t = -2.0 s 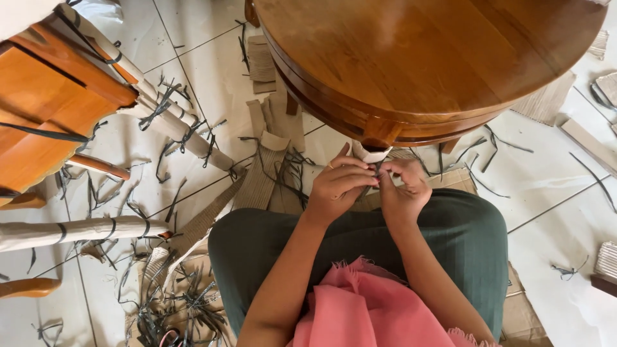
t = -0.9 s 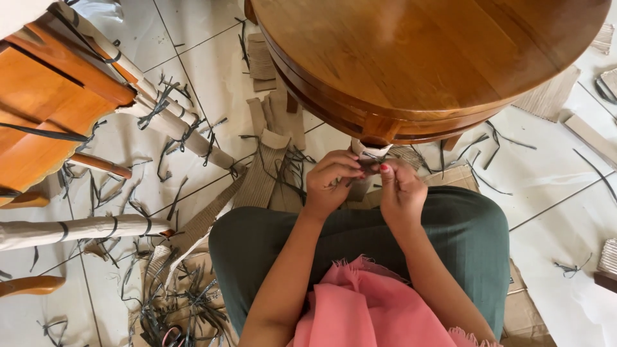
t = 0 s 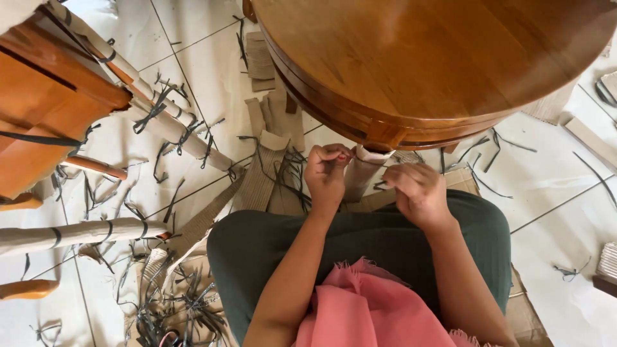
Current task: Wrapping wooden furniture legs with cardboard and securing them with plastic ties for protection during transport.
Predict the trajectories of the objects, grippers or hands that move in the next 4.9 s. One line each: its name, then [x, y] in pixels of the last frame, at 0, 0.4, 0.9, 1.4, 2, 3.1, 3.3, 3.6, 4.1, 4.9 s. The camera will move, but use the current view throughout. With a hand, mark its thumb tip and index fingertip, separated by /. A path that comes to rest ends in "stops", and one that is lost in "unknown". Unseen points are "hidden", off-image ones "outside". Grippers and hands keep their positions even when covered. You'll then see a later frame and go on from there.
dark plastic tie: [368, 162] [370, 163] [378, 174] [381, 173] [377, 169] [370, 167] [369, 167] [365, 171] [373, 165] [373, 165]
left hand: [342, 151]/[336, 160] [353, 159]/[343, 157] [376, 179]/[380, 185] [372, 166]/[378, 167] [372, 168]/[381, 164] [367, 172]/[362, 162] [367, 174]/[360, 160] [357, 171]/[356, 167] [313, 185]/[313, 171] [323, 228]/[317, 236]
right hand: [394, 175]/[386, 184] [387, 169]/[380, 175] [386, 168]/[382, 176] [388, 186]/[380, 193] [384, 170]/[378, 172] [377, 170]/[376, 174] [376, 170]/[374, 172] [372, 173]/[371, 173] [371, 212]/[367, 209] [300, 190]/[304, 187]

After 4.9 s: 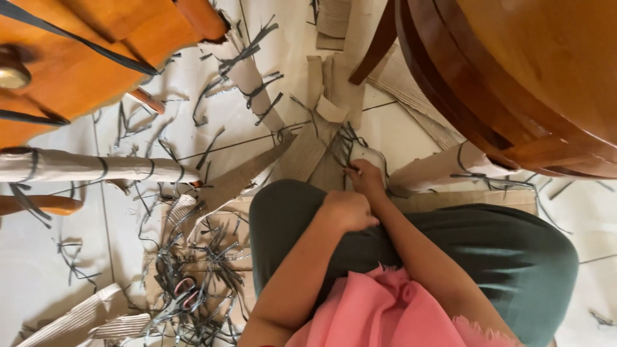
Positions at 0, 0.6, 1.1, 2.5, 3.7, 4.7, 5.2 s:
dark plastic tie: [347, 164] [370, 168] [402, 172] [406, 176] [436, 191] [431, 189] [431, 178]
left hand: [376, 218]/[364, 223] [366, 152]/[368, 137] [406, 173]/[417, 159] [407, 156]/[411, 156] [431, 191]/[429, 194] [431, 188]/[435, 188] [431, 180]/[433, 168]
right hand: [345, 167]/[349, 164] [377, 186]/[376, 181] [406, 200]/[414, 175] [465, 169]/[457, 168] [444, 198]/[448, 192] [441, 190]/[445, 192] [442, 196]/[431, 185]

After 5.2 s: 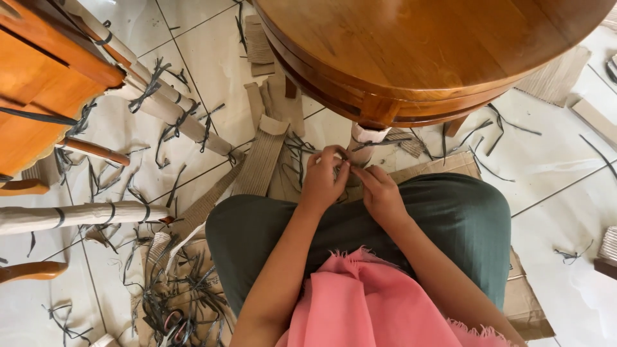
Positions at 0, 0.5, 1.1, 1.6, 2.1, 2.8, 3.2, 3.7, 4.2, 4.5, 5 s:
dark plastic tie: [349, 162] [349, 170] [354, 169] [352, 161] [365, 163] [355, 164] stops
left hand: [348, 163]/[345, 153] [346, 172]/[349, 174] [324, 161]/[326, 164] [318, 164]/[325, 158] [357, 164]/[361, 165] [353, 166]/[354, 170] [348, 162]/[345, 158] [351, 170]/[343, 157] [351, 172]/[344, 172] [349, 172]/[335, 157] [349, 165]/[330, 164]
right hand: [365, 176]/[353, 168] [365, 180]/[354, 176] [370, 173]/[367, 174] [384, 154]/[383, 160] [384, 165]/[383, 167] [362, 173]/[358, 165] [360, 167]/[355, 164] [362, 167]/[363, 165] [363, 170]/[358, 168] [357, 174]/[358, 171] [357, 174]/[359, 167]

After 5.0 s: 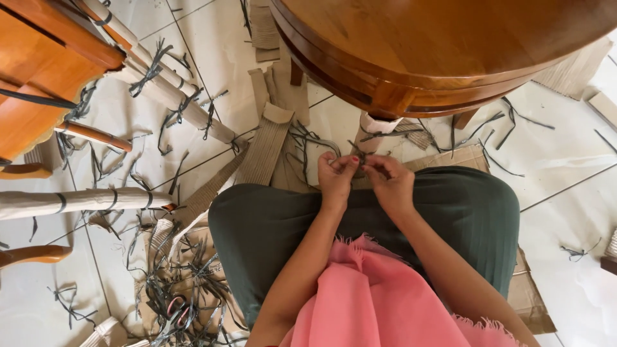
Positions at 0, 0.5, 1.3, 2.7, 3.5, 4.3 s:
dark plastic tie: [361, 156] [367, 135] stops
dark plastic tie: hidden hidden [323, 149] [363, 145] [406, 135] [348, 146]
left hand: [357, 157]/[337, 156] [348, 182]/[340, 171] [349, 217]/[340, 227] [365, 126]/[358, 104] [328, 132]/[330, 113] [345, 114]/[349, 109]
right hand: [366, 167]/[367, 159] [380, 181]/[390, 170] [334, 174]/[331, 168] [360, 143]/[364, 132] [421, 143]/[419, 138] [382, 125]/[379, 125]

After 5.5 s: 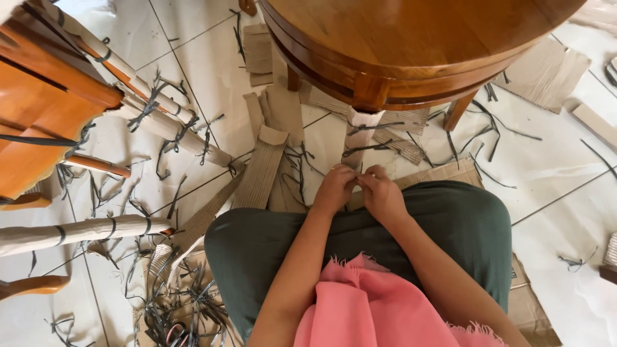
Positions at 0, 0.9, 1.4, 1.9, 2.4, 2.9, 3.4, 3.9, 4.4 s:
left hand: [360, 176]/[362, 182] [345, 168]/[338, 170] [327, 164]/[333, 161] [333, 160]/[346, 167] [355, 166]/[352, 166] [358, 168]/[350, 168] [352, 174]/[347, 168] stops
right hand: [363, 181]/[359, 181] [362, 178]/[356, 176] [373, 169]/[370, 170] [376, 161]/[373, 162] [370, 172]/[368, 171] [358, 172]/[364, 172] [353, 171]/[357, 168] [351, 169]/[354, 173] [355, 171]/[356, 167]

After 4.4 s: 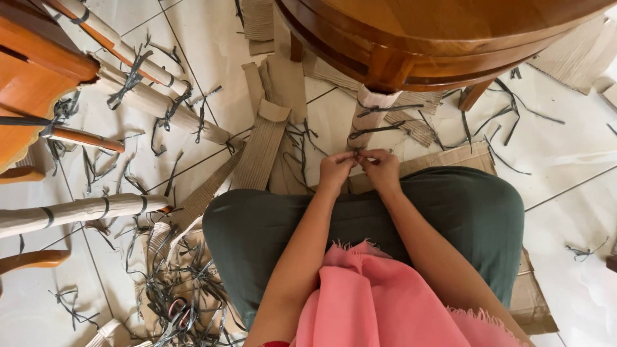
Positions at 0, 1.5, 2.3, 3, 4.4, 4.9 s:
round wooden table: [432, 25] [432, 25] [432, 25] [432, 25] [432, 25] outside
curled corrugated cardboard strip: [261, 146] [261, 146] [261, 146] [261, 137] [469, 145] [484, 98]
left hand: [355, 160]/[353, 153] [293, 166]/[291, 155] [345, 213]/[346, 200] [251, 150]/[257, 142] [471, 170]/[458, 114] [393, 119]/[339, 109]
right hand: [362, 155]/[363, 151] [302, 172]/[311, 174] [415, 177]/[405, 169] [289, 144]/[301, 152] [445, 162]/[476, 120] [503, 66]/[526, 51]

